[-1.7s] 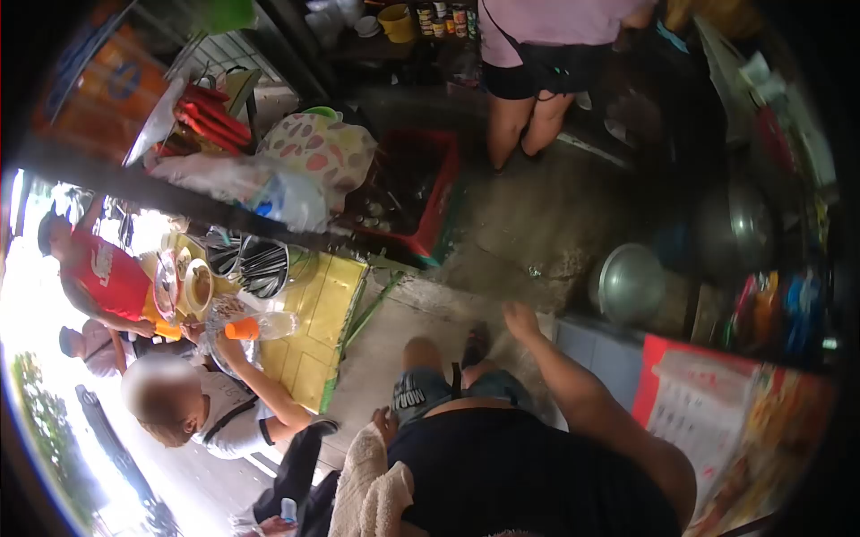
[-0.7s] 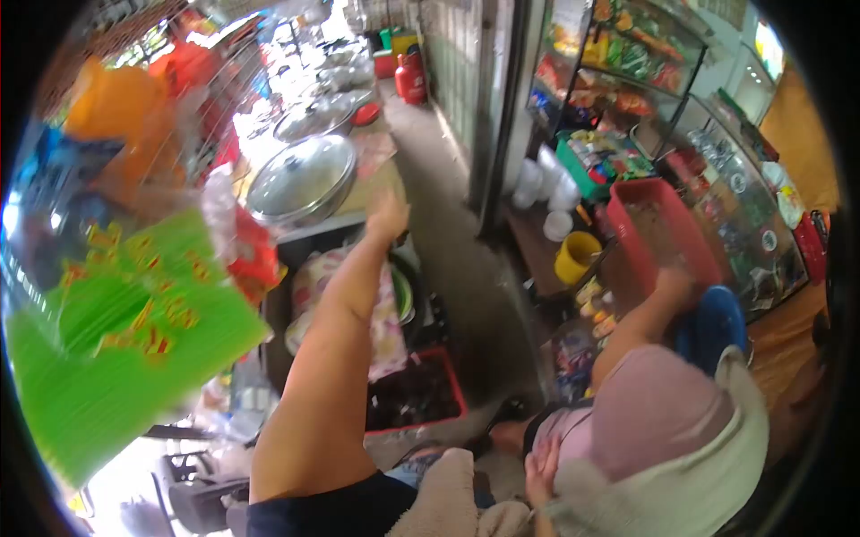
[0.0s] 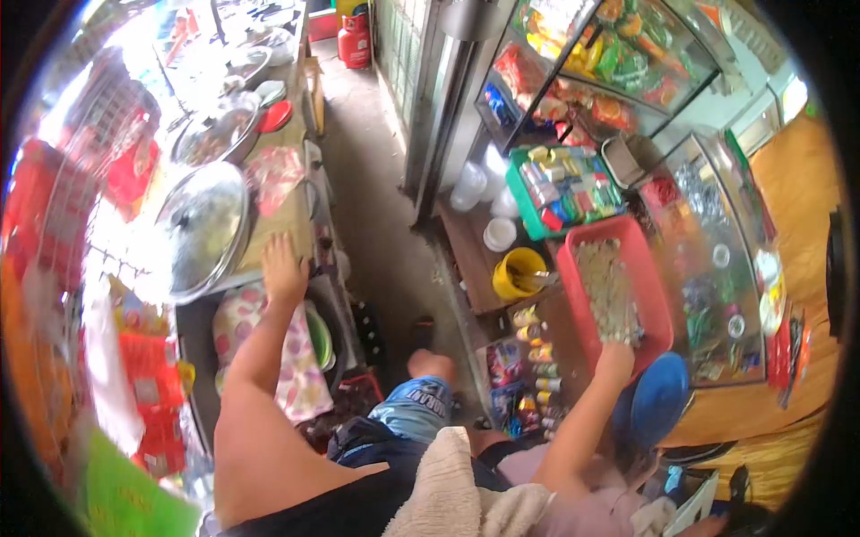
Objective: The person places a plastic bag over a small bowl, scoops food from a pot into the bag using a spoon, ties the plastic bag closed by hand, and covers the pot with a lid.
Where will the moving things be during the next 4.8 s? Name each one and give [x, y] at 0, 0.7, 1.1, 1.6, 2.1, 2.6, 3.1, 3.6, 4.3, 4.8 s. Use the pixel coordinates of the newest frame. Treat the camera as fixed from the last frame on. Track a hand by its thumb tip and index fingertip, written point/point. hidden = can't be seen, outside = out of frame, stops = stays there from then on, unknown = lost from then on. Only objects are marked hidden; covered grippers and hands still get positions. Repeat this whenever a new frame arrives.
small bowl of food in a plastic bag: hidden [223, 87] [223, 87] [223, 87] [221, 85] [226, 68] [263, 25] [294, 1] [293, 28] [291, 20]
left hand: [304, 258]/[285, 232] [312, 269]/[292, 251] [293, 171]/[277, 176] [218, 94]/[213, 106] [205, 94]/[213, 100] [217, 77]/[214, 85] [257, 31]/[255, 35] [289, 4]/[286, 8] [289, 39]/[294, 43] [296, 23]/[293, 34]
right hand: [609, 344]/[610, 350] [463, 237]/[464, 238] [393, 128]/[391, 129] [247, 41]/[241, 49] [217, 60]/[216, 73] [223, 45]/[221, 59] [260, 13]/[254, 23] outside/[290, 2] [288, 21]/[283, 26] [287, 17]/[284, 25]

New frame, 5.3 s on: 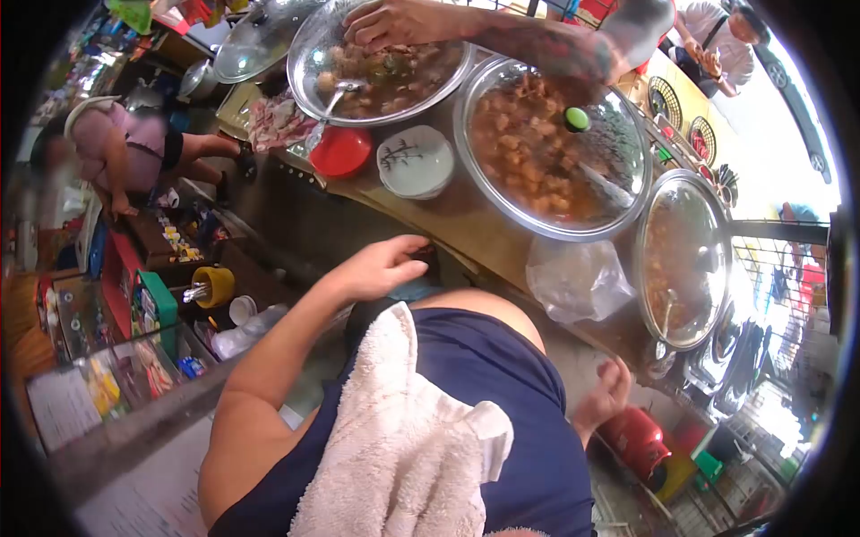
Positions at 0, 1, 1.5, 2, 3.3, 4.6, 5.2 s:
glass lid with yellow knob: [380, 56] [380, 56] [380, 56] [380, 56] [380, 56] [362, 56] [345, 50]
left hand: [419, 267]/[420, 243] [275, 117]/[271, 116] [286, 114]/[273, 100] [291, 118]/[276, 100] [286, 116]/[274, 97] [282, 115]/[274, 98] [264, 117]/[261, 97]
right hand: [617, 369]/[619, 360] [595, 199]/[598, 189] [579, 111]/[603, 124] [583, 155]/[604, 158] [450, 70]/[498, 64] [344, 31]/[373, 25] [290, 130]/[317, 100]

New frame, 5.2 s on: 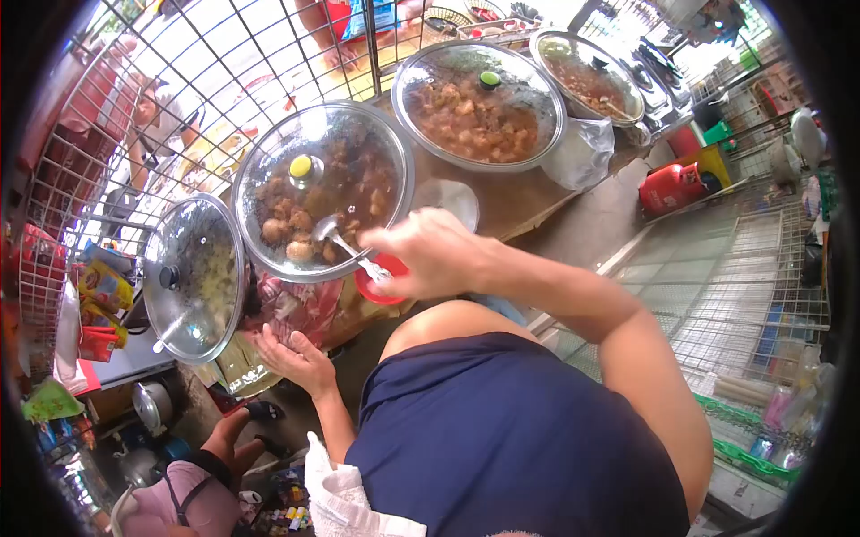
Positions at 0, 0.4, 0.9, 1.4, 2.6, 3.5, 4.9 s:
glass lid with yellow knob: [322, 191] [322, 191] [329, 187] [310, 167] [321, 190] stops
metal serving spoon with ornate handle: [351, 250] [351, 250] [349, 250] [381, 162] hidden [388, 192] [388, 192]
left hand: [297, 330]/[267, 324] [310, 312]/[279, 304] [326, 159]/[301, 153] [270, 149]/[258, 154] [323, 159]/[303, 163] [320, 165]/[275, 137] [302, 331]/[296, 333]
right hand: [381, 284]/[367, 241] [389, 297]/[376, 270] [389, 283]/[375, 278] [418, 166]/[406, 155] [430, 187]/[418, 183] [414, 182]/[410, 178] [306, 325]/[300, 324]

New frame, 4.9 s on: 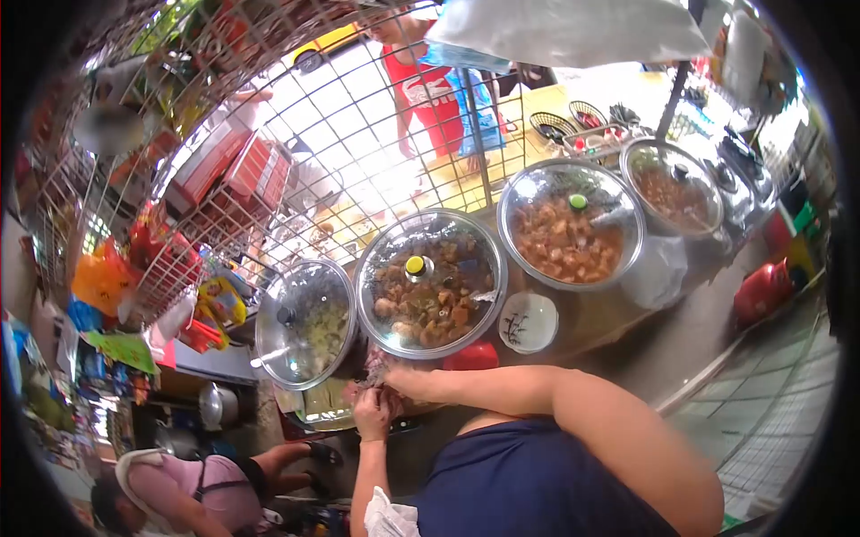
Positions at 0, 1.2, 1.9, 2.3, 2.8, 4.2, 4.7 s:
red and white cloth: [376, 380] [395, 381] [378, 374] stops
left hand: [387, 392]/[381, 392] [379, 404]/[367, 393] [400, 376]/[374, 357] [399, 379]/[372, 361] [453, 463]/[446, 456] [411, 447]/[414, 446] [401, 431]/[404, 423]
right hand: [392, 389]/[387, 387] [455, 405]/[443, 395] [583, 330]/[585, 318] [582, 330]/[581, 317] [581, 329]/[579, 315] [620, 226]/[592, 244] [613, 226]/[587, 244]

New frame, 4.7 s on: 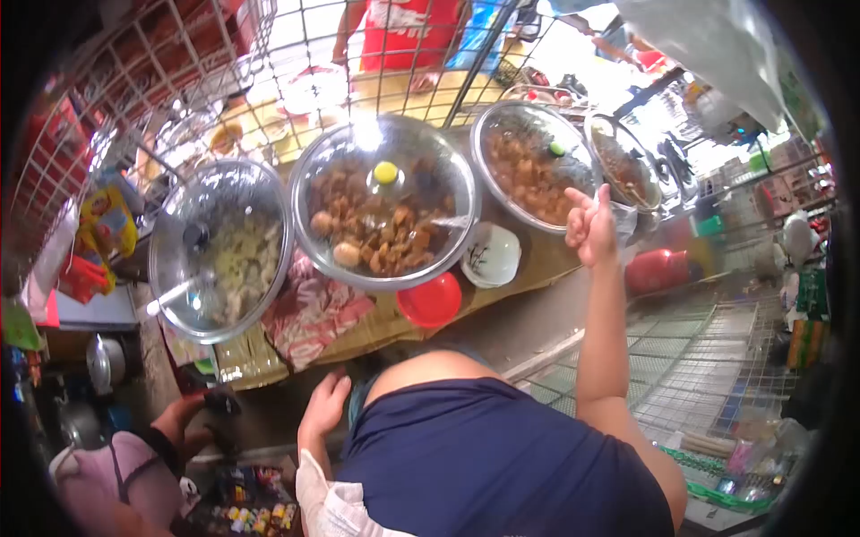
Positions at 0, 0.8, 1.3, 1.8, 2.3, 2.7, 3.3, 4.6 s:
glass lid with black knob: [220, 250] [220, 250] [220, 250] [220, 250] [217, 248] [170, 310] [131, 414] [354, 202]
left hand: [347, 380]/[342, 369] [330, 349]/[300, 318] [321, 359]/[282, 334] [317, 357]/[283, 333] [212, 216]/[196, 220] [119, 290]/[119, 281] [89, 428]/[82, 414] [351, 161]/[344, 156]
right hand: [608, 184]/[566, 191] [347, 351]/[323, 343] [312, 322]/[314, 319] [315, 326]/[314, 322] [326, 339]/[322, 329] stops

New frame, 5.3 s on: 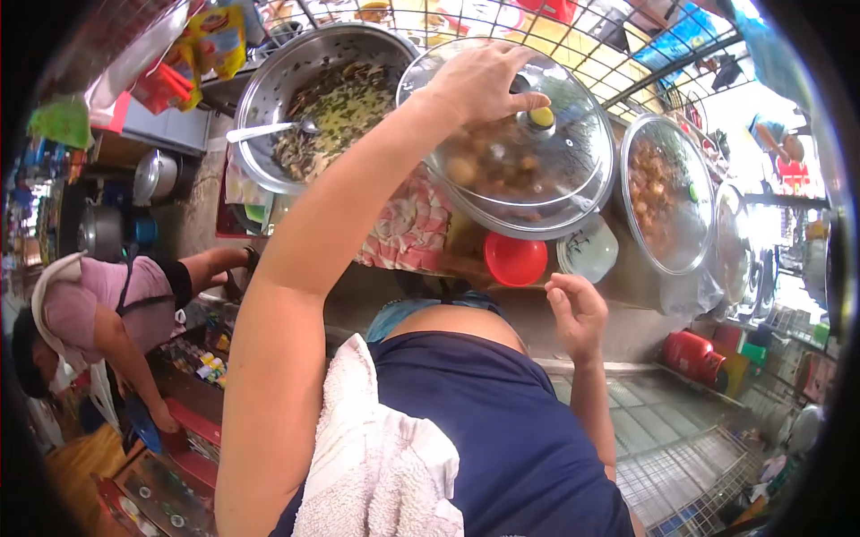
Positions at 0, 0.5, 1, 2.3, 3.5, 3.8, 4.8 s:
small red bowl: [516, 258] [516, 258] [516, 258] [516, 258] [513, 250] [590, 269] [409, 266]
clear plastic bag: hidden hidden hidden [328, 306] [456, 296] [496, 307] [330, 274]
left hand: [547, 102]/[529, 55] [314, 293]/[316, 307] [370, 416]/[366, 440] [241, 314]/[229, 291] [480, 264]/[491, 244] [490, 287]/[513, 269] [299, 278]/[305, 241]
right hand: [553, 290]/[553, 282] [486, 292]/[507, 292] [428, 328]/[414, 322] [356, 301]/[352, 262] [537, 256]/[552, 248] [606, 280]/[612, 269] [377, 304]/[432, 259]

